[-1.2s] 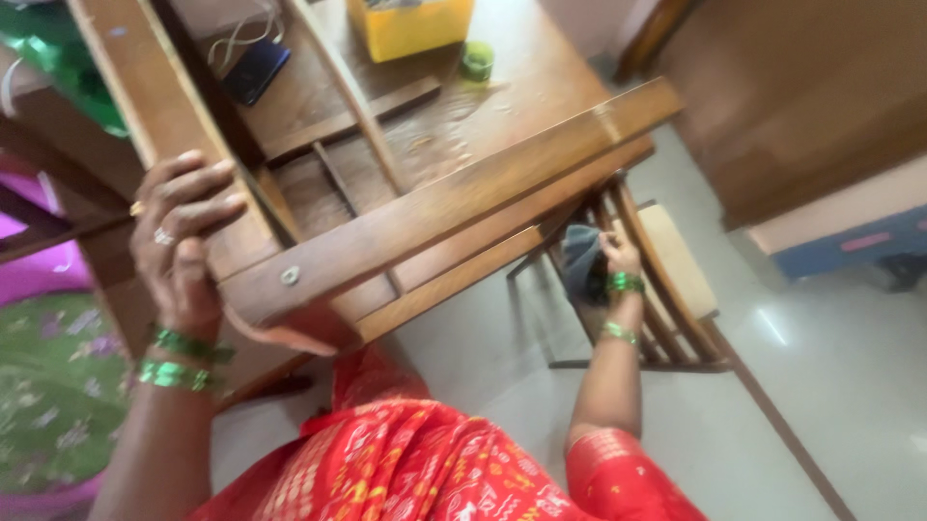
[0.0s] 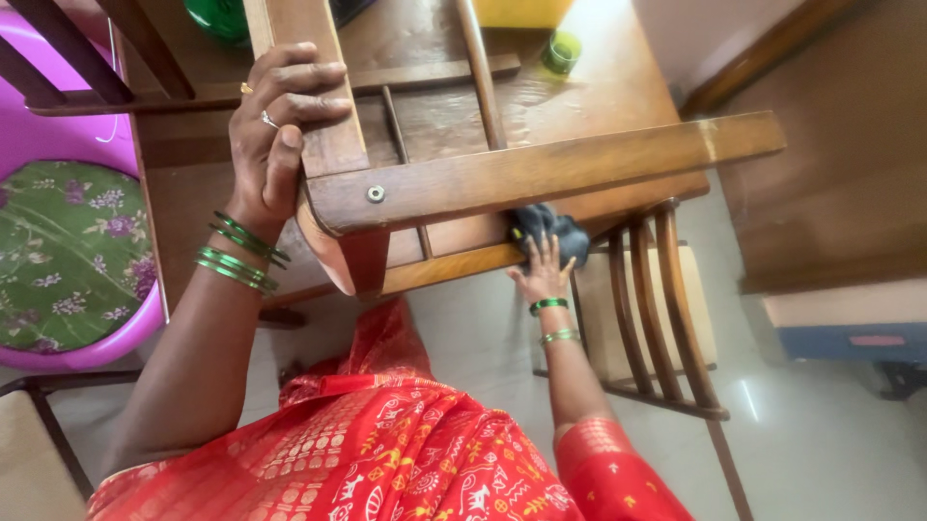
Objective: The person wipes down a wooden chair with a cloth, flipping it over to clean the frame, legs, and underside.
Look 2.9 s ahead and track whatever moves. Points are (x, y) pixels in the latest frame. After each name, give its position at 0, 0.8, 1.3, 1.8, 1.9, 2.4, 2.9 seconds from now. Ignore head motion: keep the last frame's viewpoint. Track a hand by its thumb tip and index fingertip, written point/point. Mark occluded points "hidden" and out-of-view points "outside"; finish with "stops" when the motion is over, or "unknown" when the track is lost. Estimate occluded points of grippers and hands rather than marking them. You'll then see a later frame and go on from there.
dark grey cloth: (547, 233) (497, 238) (403, 253) (388, 295) (387, 273) (381, 276) (408, 270)
left hand: (296, 124)/(343, 109) (289, 116)/(338, 107) (297, 115)/(339, 99) (295, 113)/(336, 97) (295, 111)/(334, 92) (301, 110)/(343, 97) (325, 122)/(349, 110)
right hand: (502, 272)/(528, 233) (492, 264)/(489, 253) (408, 243)/(410, 204) (359, 290)/(365, 238) (382, 277)/(386, 215) (395, 261)/(402, 208) (410, 236)/(400, 218)

